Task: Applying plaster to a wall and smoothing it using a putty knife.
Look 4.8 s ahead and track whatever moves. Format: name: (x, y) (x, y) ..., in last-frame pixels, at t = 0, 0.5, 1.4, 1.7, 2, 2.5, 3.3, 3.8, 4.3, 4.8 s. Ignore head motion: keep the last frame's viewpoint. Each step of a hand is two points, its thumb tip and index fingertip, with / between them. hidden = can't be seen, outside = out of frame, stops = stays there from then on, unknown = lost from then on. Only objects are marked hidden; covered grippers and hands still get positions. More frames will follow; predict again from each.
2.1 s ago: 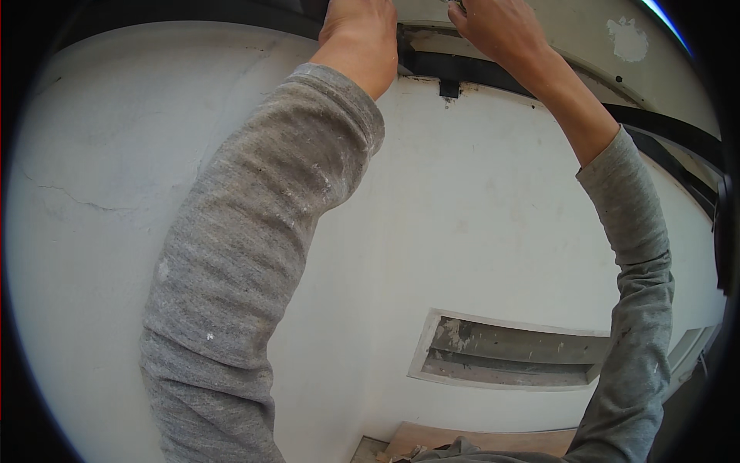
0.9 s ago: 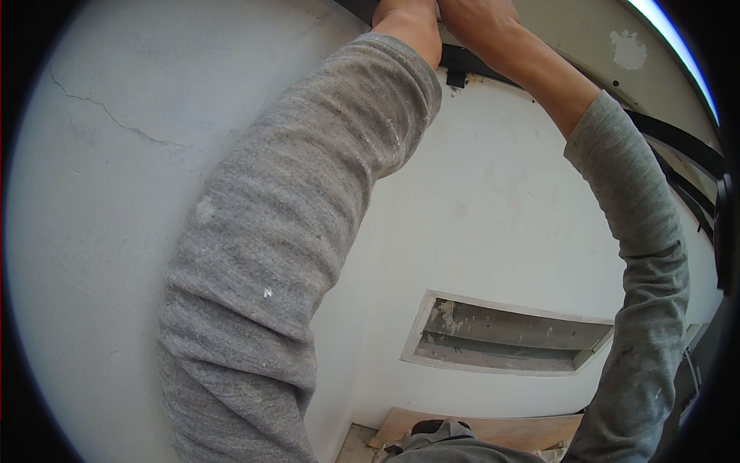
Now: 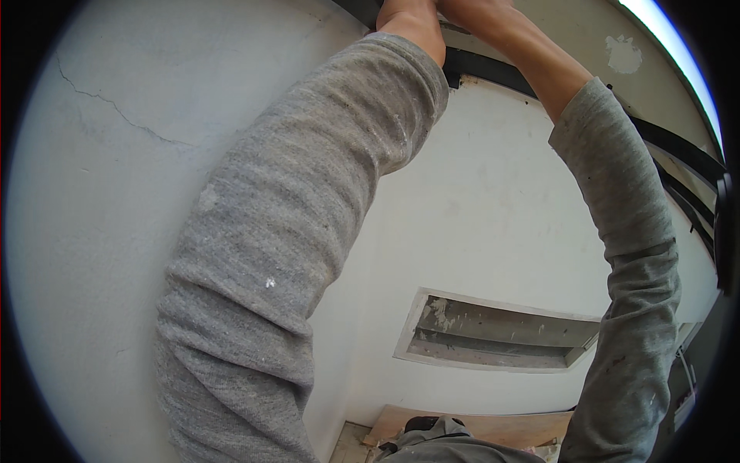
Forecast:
yellow and black screwdriver: hidden (465, 6) hidden hidden hidden (494, 164) hidden hidden hidden (491, 413)
thin piece of wire: hidden hidden hidden hidden hidden hidden (407, 5) (401, 29) hidden hidden
left hand: (412, 34)/(413, 1) (418, 34)/(426, 5) (420, 23)/(416, 4) (422, 24)/(422, 4) (415, 35)/(409, 14) (363, 16)/(374, 1) outside outside (408, 68)/(404, 68) (465, 406)/(464, 406)
right hand: outside (460, 7)/(477, 7) outside outside outside (494, 184)/(494, 174) (464, 408)/(463, 406) (456, 422)/(453, 419) (447, 431)/(445, 435) (470, 411)/(467, 418)

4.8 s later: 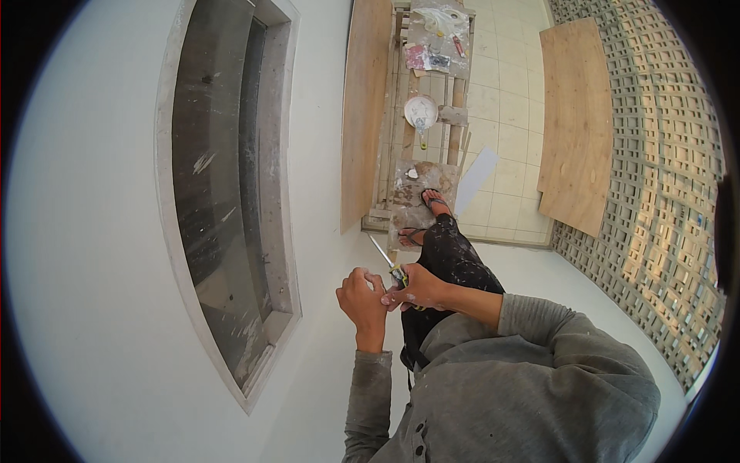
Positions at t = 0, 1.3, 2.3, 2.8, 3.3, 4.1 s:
yellow and black screwdriver: (392, 266) (454, 60) (452, 66) stops
wide rectangular metal scraper: (437, 61) (437, 61) (434, 55) (434, 61) (468, 83) (454, 144)
left hand: (368, 275)/(367, 276) (399, 174)/(396, 173) (420, 144)/(416, 145) (415, 141)/(410, 144) (414, 135)/(416, 138) (435, 148)/(430, 146)
right hand: (386, 299)/(394, 289) (457, 66)/(464, 62) (436, 65)/(432, 59) (444, 64)/(441, 59) (469, 89)/(470, 86) (457, 157)/(453, 146)

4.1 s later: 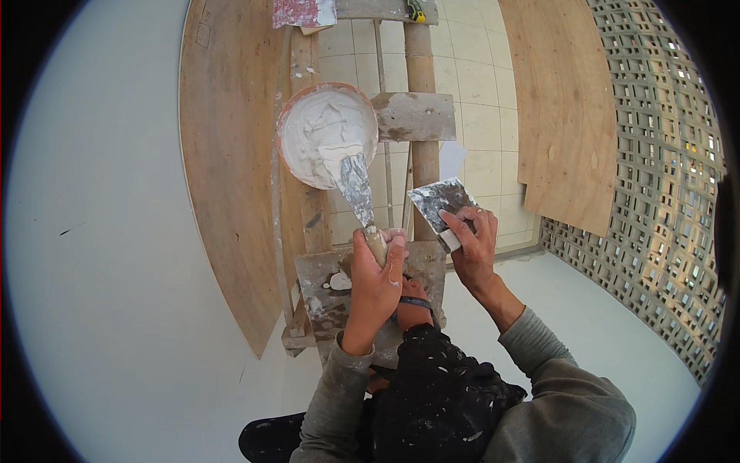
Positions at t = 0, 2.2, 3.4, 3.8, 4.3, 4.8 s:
putty knife with green handle: (362, 205) (330, 169) (384, 195) (377, 193) (357, 189) (363, 172)
wide rectangular metal scraper: (444, 210) (304, 184) (294, 189) (296, 188) (285, 183) (296, 183)
left hand: (398, 240)/(383, 228) (302, 200)/(293, 195) (303, 223)/(313, 213) (319, 232)/(323, 221) (304, 220)/(314, 215) (311, 232)/(315, 226)
right hand: (451, 237)/(443, 215) (352, 231)/(343, 184) (422, 239)/(404, 207) (414, 223)/(393, 204) (392, 215)/(372, 195) (384, 185)/(374, 175)

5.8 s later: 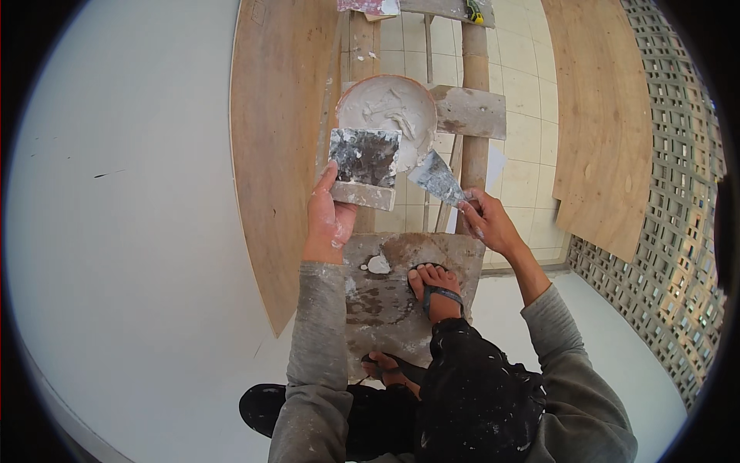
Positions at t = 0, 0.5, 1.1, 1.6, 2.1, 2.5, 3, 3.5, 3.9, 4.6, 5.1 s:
putty knife with green handle: (447, 188) (444, 102) (445, 96) (487, 27) (509, 17) (440, 127) (408, 206) (375, 291) (378, 276) (408, 257) (398, 275)
wide rectangular metal scraper: (364, 167) (369, 145) (370, 140) (388, 35) (339, 154) (336, 161) (324, 221) (351, 280) (364, 285) (352, 294) (371, 271)
orange bowl of white plaster: (386, 118) (386, 118) (394, 107) (430, 22) outside (452, 3) stops
left hand: (333, 164)/(341, 159) (336, 143)/(339, 140) (339, 123)/(340, 123) (354, 28)/(356, 29) (321, 169)/(315, 154) (308, 168)/(307, 162) (321, 230)/(305, 232) (357, 293)/(341, 289) (370, 295)/(354, 291) (353, 304)/(342, 300) (378, 279)/(367, 271)
right hand: (462, 204)/(462, 204) (435, 127)/(445, 124) (433, 124)/(446, 116) (465, 47)/(476, 46) (481, 19)/(489, 27) (456, 153)/(441, 137) (442, 244)/(423, 218) (419, 313)/(394, 295) (410, 304)/(390, 281) (429, 283)/(423, 255) (426, 301)/(413, 273)

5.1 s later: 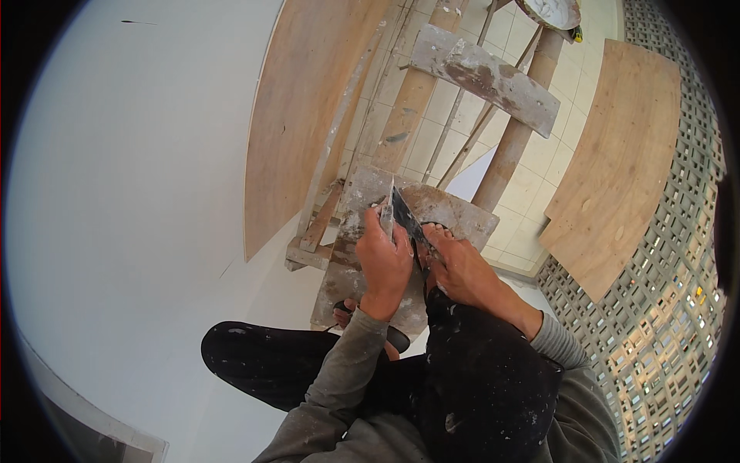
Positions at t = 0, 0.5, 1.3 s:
putty knife with green handle: (412, 225) (436, 229) (402, 227)
wide rectangular metal scraper: (387, 211) (359, 215) (363, 218)
left hand: (393, 222)/(382, 210) (374, 245)/(382, 236) (374, 254)/(381, 245)
right hand: (434, 259)/(428, 227) (476, 260)/(465, 239) (422, 246)/(416, 236)

